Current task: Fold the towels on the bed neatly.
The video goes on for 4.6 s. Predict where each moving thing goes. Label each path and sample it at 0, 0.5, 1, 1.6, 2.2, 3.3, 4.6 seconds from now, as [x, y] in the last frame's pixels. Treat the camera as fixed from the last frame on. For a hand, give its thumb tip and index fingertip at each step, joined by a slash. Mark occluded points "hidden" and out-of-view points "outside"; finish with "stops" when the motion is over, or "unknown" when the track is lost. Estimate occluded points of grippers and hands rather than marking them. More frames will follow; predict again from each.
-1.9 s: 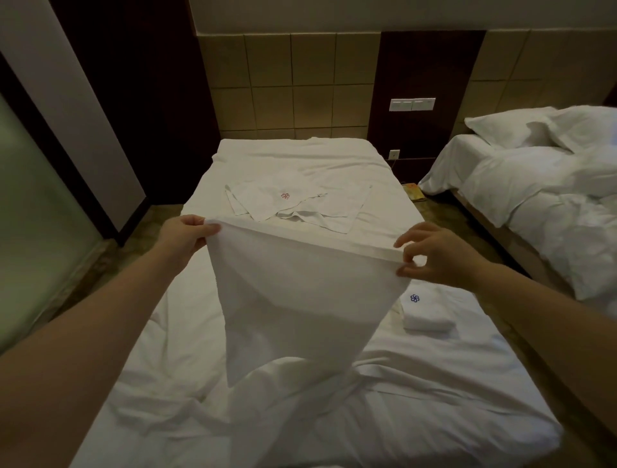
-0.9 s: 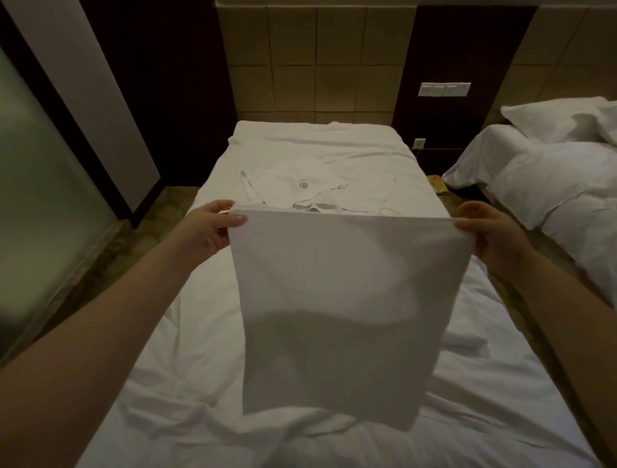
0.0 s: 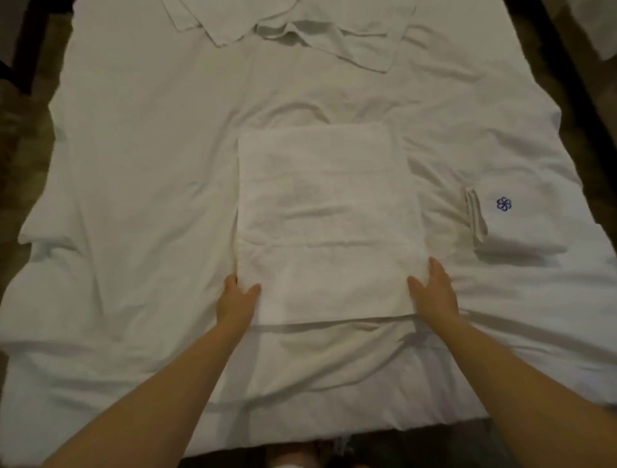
plain white towel: [330, 224] [334, 238] [342, 229] [322, 180] [321, 173] [457, 141] hidden
left hand: [256, 283]/[237, 275] [244, 302]/[231, 287] [232, 271]/[226, 299] [245, 151]/[231, 159] [259, 174]/[247, 179] [407, 150]/[404, 160] [326, 105]/[301, 80]
right hand: [411, 277]/[429, 259] [424, 285]/[438, 272] [441, 253]/[439, 257] [392, 159]/[417, 155] [369, 170]/[374, 161] [468, 159]/[461, 142] [385, 103]/[386, 78]

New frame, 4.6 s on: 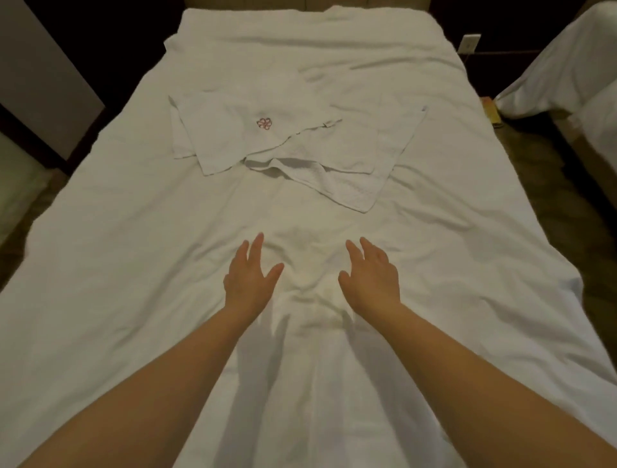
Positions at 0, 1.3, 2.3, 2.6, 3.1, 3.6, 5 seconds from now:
white waffle-textured towel: [352, 159] [342, 151] hidden hidden hidden hidden hidden
left hand: [279, 260]/[257, 230] [272, 264]/[256, 253] unknown
right hand: [346, 265]/[351, 235] [329, 182]/[327, 175] unknown

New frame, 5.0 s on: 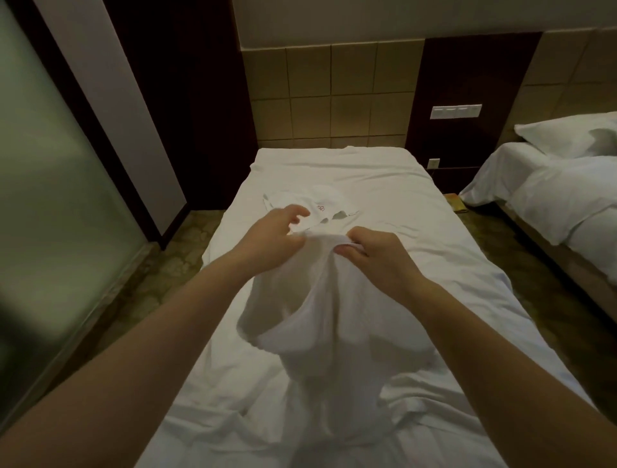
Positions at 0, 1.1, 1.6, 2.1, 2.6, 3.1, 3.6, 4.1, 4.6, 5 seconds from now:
white waffle-textured towel: [333, 318] [298, 294] [273, 294] [259, 272] [254, 310] [239, 331] [287, 317] [324, 301] [310, 268] [325, 271]
left hand: [308, 231]/[311, 212] [275, 224]/[295, 217] [253, 210]/[249, 230] [249, 164]/[260, 169] [265, 184]/[265, 183] [265, 225]/[261, 221] [259, 265]/[259, 268] [237, 252]/[234, 256] [210, 169]/[209, 176] [230, 169]/[227, 160]
right hand: [335, 244]/[353, 251] [357, 246]/[358, 237] [302, 213]/[300, 218] [276, 176]/[267, 177] [260, 189]/[257, 184] [278, 212]/[278, 231] [310, 164]/[320, 183] [441, 123]/[437, 146] [487, 148]/[487, 165] [442, 130]/[443, 146]

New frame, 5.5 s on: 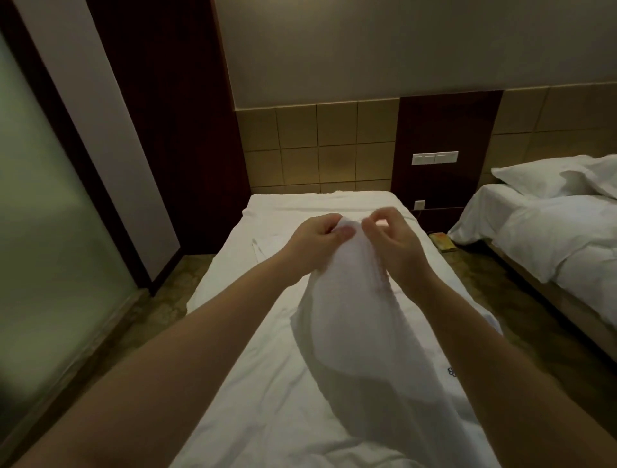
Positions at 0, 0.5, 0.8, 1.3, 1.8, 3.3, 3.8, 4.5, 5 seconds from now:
white waffle-textured towel: [362, 333] [313, 317] [289, 298] [241, 305] [233, 292] [228, 287] [239, 280] [229, 303] [274, 307]
left hand: [352, 226]/[348, 240] [309, 197]/[310, 213] [270, 185]/[276, 196] [225, 193]/[230, 201] [211, 182]/[213, 189] [182, 176]/[189, 179] [181, 184]/[187, 185] [167, 241]/[184, 238] [196, 242]/[217, 240]
right hand: [357, 220]/[359, 226] [350, 300]/[359, 298] [316, 295]/[318, 311] [301, 296]/[312, 307] [282, 322]/[283, 339] [316, 318]/[320, 332] [323, 299]/[328, 295] [334, 252]/[315, 244] [351, 265]/[341, 257]

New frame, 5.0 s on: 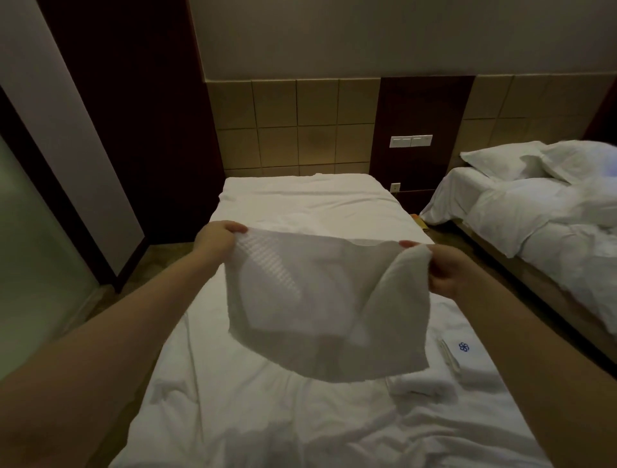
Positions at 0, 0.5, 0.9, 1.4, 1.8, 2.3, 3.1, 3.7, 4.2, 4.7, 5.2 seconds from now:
white waffle-textured towel: [328, 304] [315, 339] [303, 313] [320, 313] [337, 283] [353, 311] [333, 285] [334, 232] [328, 386] [331, 365] [326, 378]
left hand: [224, 235]/[247, 231] [334, 255]/[328, 240] [306, 239]/[315, 239] [260, 243]/[266, 249] [301, 288]/[295, 266] [334, 275]/[333, 294] [304, 240]/[313, 235] [294, 237]/[294, 223] [288, 457]/[286, 441] [302, 336]/[300, 334] [301, 352]/[290, 352]
right hand: [410, 255]/[401, 247] [350, 257]/[339, 244] [347, 279]/[350, 264] [350, 251]/[363, 249] [341, 237]/[359, 241] [348, 234]/[371, 238] [387, 248]/[387, 237] [366, 238]/[370, 228] [372, 450]/[373, 438] [363, 337]/[366, 333] [355, 350]/[364, 345]

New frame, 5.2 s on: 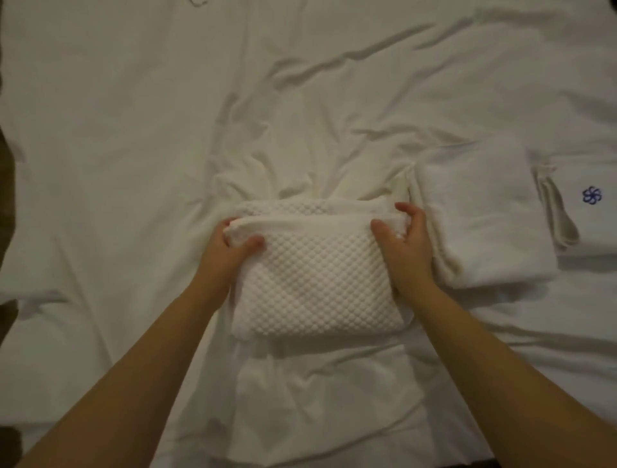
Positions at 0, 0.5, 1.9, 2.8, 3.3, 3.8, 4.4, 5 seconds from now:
white waffle-textured towel: [318, 272] [319, 310] [318, 343] [321, 323] [317, 271] [322, 272] [334, 238] [339, 184]
left hand: [265, 232]/[248, 220] [258, 416]/[264, 385] [238, 435]/[240, 435] [231, 337]/[246, 333] [329, 282]/[330, 255] [314, 255]/[295, 200] [315, 195]/[302, 209] [195, 95]/[167, 75]
right hand: [377, 218]/[394, 203] [393, 417]/[391, 402] [376, 464]/[373, 426] [385, 326]/[380, 317] [337, 268]/[337, 243] [351, 250]/[387, 221] [324, 143]/[322, 122] [252, 57]/[256, 23]

